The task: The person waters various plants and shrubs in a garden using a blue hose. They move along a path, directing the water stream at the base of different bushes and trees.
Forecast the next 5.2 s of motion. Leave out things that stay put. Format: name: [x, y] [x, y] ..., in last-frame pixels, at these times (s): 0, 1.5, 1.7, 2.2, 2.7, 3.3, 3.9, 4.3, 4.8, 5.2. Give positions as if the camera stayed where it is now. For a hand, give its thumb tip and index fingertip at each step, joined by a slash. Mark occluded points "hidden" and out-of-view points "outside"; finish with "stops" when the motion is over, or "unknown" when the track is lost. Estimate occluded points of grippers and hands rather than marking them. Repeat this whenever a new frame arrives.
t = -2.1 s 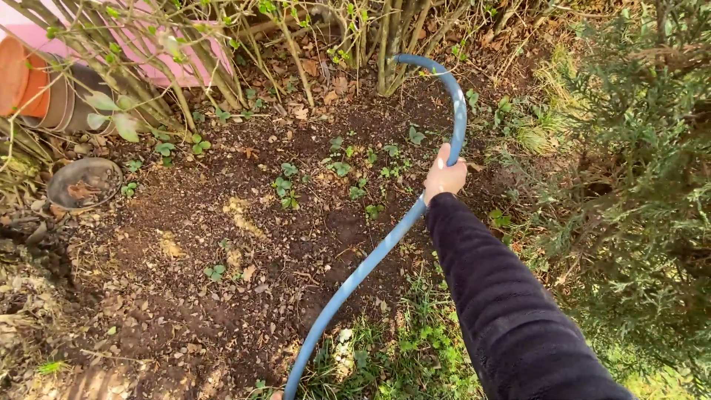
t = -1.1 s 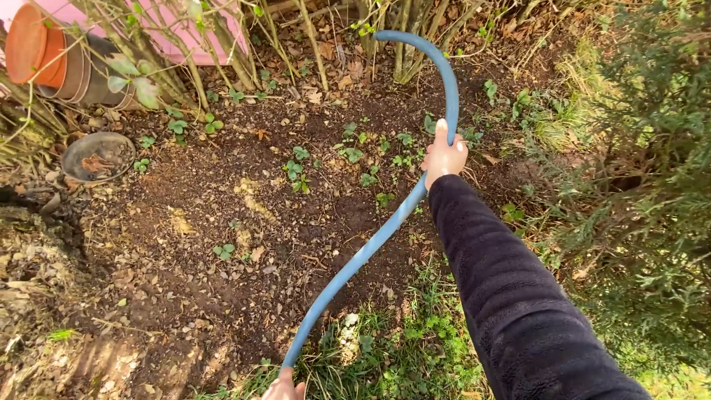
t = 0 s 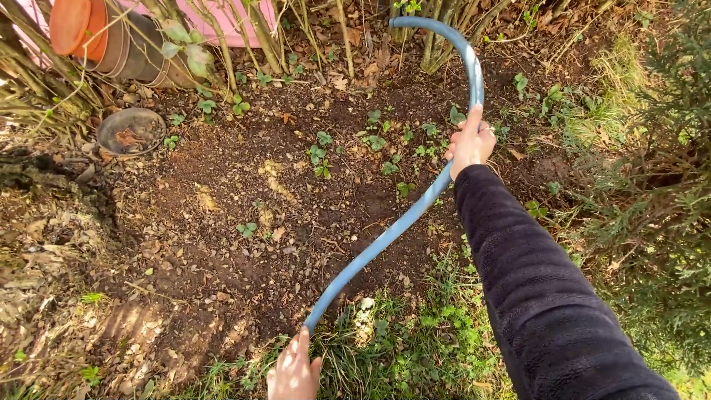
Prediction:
blue garden hose: [416, 211] [410, 214] [403, 211] [408, 214] [385, 214] [321, 230] [326, 232] [340, 235] [358, 233] [380, 229]
left hand: [322, 358]/[303, 328] [323, 355]/[303, 328] [321, 354]/[294, 329] [307, 355]/[290, 332] [284, 356]/[284, 352] [233, 388]/[218, 384] [232, 390]/[216, 380] [246, 393]/[235, 389] [264, 390]/[252, 388] [274, 375]/[266, 373]
right hand: [481, 106]/[464, 124] [471, 105]/[459, 126] [459, 98]/[446, 120] [460, 101]/[450, 124] [431, 92]/[423, 117] [343, 112]/[340, 136] [350, 112]/[347, 138] [372, 113]/[365, 139] [396, 115]/[389, 138] [425, 118]/[420, 140]

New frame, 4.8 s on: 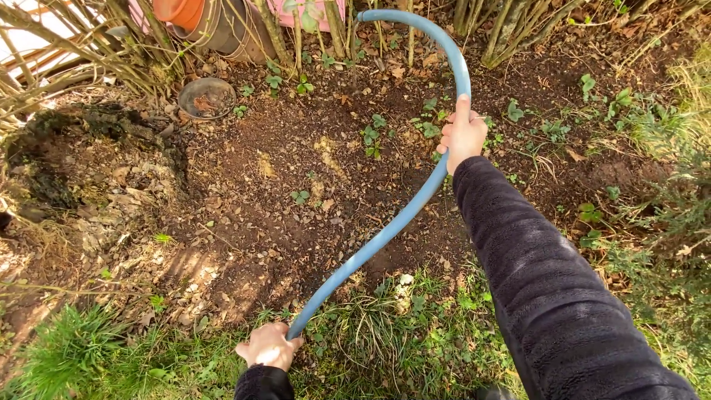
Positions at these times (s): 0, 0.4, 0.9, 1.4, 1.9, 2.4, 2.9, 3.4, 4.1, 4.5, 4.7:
blue garden hose: [413, 208] [434, 208] [465, 206] [479, 214] [472, 206] [494, 201] [498, 205] [506, 212] [512, 247] [497, 253] [481, 241]
left hand: [306, 343]/[295, 340] [315, 332]/[307, 330] [338, 315]/[326, 317] [339, 313]/[331, 318] [335, 304]/[323, 302] [351, 293]/[338, 289] [354, 296]/[341, 293] [358, 298]/[345, 296] [368, 335]/[364, 320] [357, 352]/[351, 343] [345, 348]/[340, 341]
right hand: [467, 97]/[456, 119] [495, 102]/[486, 124] [547, 109]/[533, 132] [569, 126]/[551, 147] [569, 129]/[544, 145] [598, 122]/[574, 138] [608, 129]/[581, 146] [623, 143]/[597, 157] [599, 150]/[586, 170] [555, 143]/[544, 164] [535, 135]/[526, 156]

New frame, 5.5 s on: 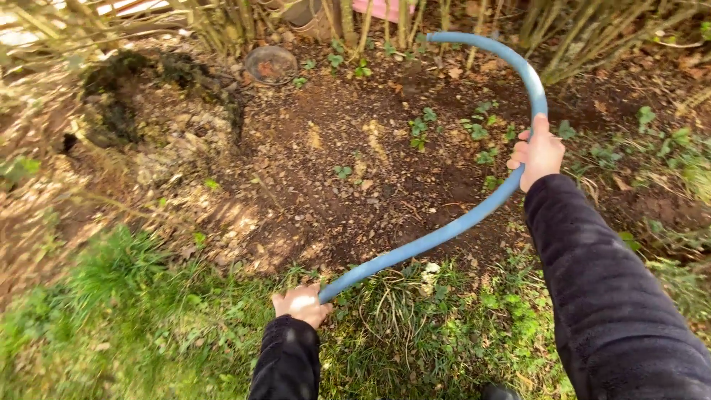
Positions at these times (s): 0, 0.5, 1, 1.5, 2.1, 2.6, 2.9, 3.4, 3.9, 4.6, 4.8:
blue garden hose: [469, 219] [431, 215] [389, 253] [389, 278] [388, 325] [373, 322] [362, 327] [364, 312] [402, 323] [434, 316] [426, 311]
left hand: [331, 309]/[323, 296] [292, 318]/[284, 317] [270, 357]/[255, 342] [300, 386]/[281, 385] outside outside outside outside/[286, 381] outside/[333, 386] [367, 396]/[355, 382] [358, 394]/[346, 385]
right hand: [539, 117]/[526, 137] [480, 114]/[474, 132] [418, 148]/[420, 160] [387, 146]/[381, 146] [338, 165]/[337, 150] [317, 191]/[316, 179] [314, 191]/[316, 176] [322, 191]/[322, 179] [363, 201]/[365, 187] [405, 176]/[409, 162] [394, 173]/[395, 158]

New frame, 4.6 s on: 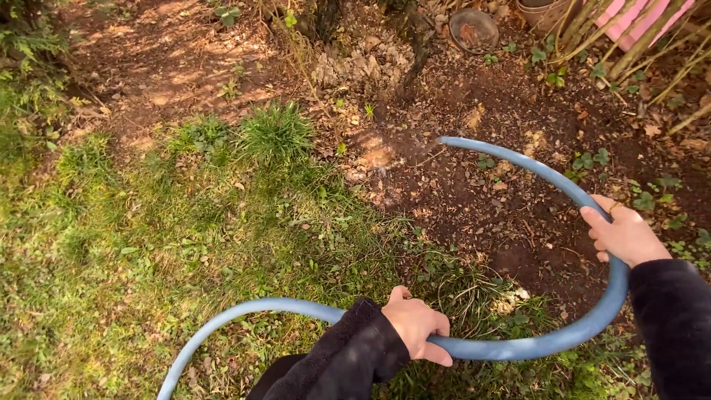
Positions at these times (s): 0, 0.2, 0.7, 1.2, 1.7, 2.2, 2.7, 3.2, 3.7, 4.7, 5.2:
blue garden hose: [544, 346] [543, 337] [560, 365] outside outside outside [26, 289] [174, 232] [200, 208] [197, 226] [188, 228]
left hand: [452, 366]/[437, 348] [445, 360]/[429, 345] [432, 388]/[417, 375] outside outside outside outside [132, 299]/[119, 279] [159, 252]/[125, 230] [130, 263]/[96, 247] [124, 272]/[88, 256]
right hand: [585, 210]/[590, 199] [578, 201]/[581, 188] [585, 201]/[587, 191] [629, 215]/[626, 188] [364, 81]/[380, 96] [44, 23]/[64, 41] [87, 46]/[107, 62] [199, 98]/[214, 105] [212, 110]/[216, 114] [211, 126]/[224, 124] [198, 126]/[209, 123]

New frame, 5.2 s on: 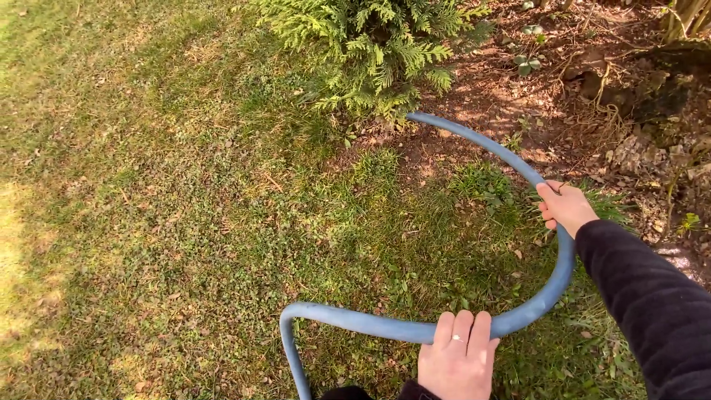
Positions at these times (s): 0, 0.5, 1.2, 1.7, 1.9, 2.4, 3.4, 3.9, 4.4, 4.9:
blue garden hose: [533, 308] [517, 307] [509, 304] [523, 305] [530, 306] [529, 301] [533, 299] [538, 300] [537, 302] [525, 302]
left hand: [496, 344]/[483, 317] [479, 328]/[463, 314] [474, 329]/[455, 318] [480, 344]/[466, 319] [484, 339]/[473, 318] [480, 334]/[473, 315] [480, 333]/[476, 314] [484, 335]/[480, 315] [486, 336]/[481, 318] [480, 340]/[471, 320]
right hand: [539, 187]/[538, 183] [525, 189]/[523, 189] [517, 188]/[513, 186] [533, 193]/[528, 195] [540, 197]/[536, 198] [550, 189]/[545, 189] [553, 191]/[549, 193] [557, 194]/[554, 196] [551, 195]/[550, 196] [534, 193]/[531, 196]

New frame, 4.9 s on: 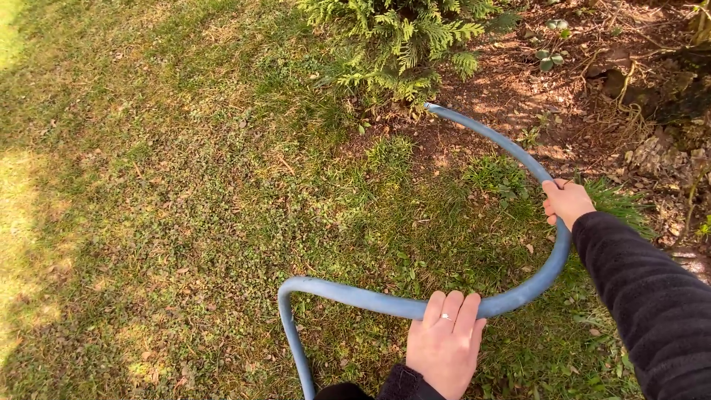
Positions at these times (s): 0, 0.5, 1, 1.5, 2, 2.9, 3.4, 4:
blue garden hose: [530, 289] [497, 278] [487, 275] [495, 273] [501, 270] [509, 271] [510, 270] [525, 281]
left hand: [483, 319]/[475, 298] [447, 311]/[438, 292] [437, 306]/[427, 289] [443, 304]/[435, 287] [451, 300]/[443, 280] [459, 301]/[455, 282] [460, 301]/[454, 280] [470, 306]/[467, 289]
right hand: [546, 184]/[542, 187] [512, 180]/[510, 184] [506, 179]/[502, 181] [517, 176]/[513, 179] [526, 176]/[522, 180] [535, 170]/[532, 168] [535, 170]/[531, 170] [546, 188]/[543, 190]

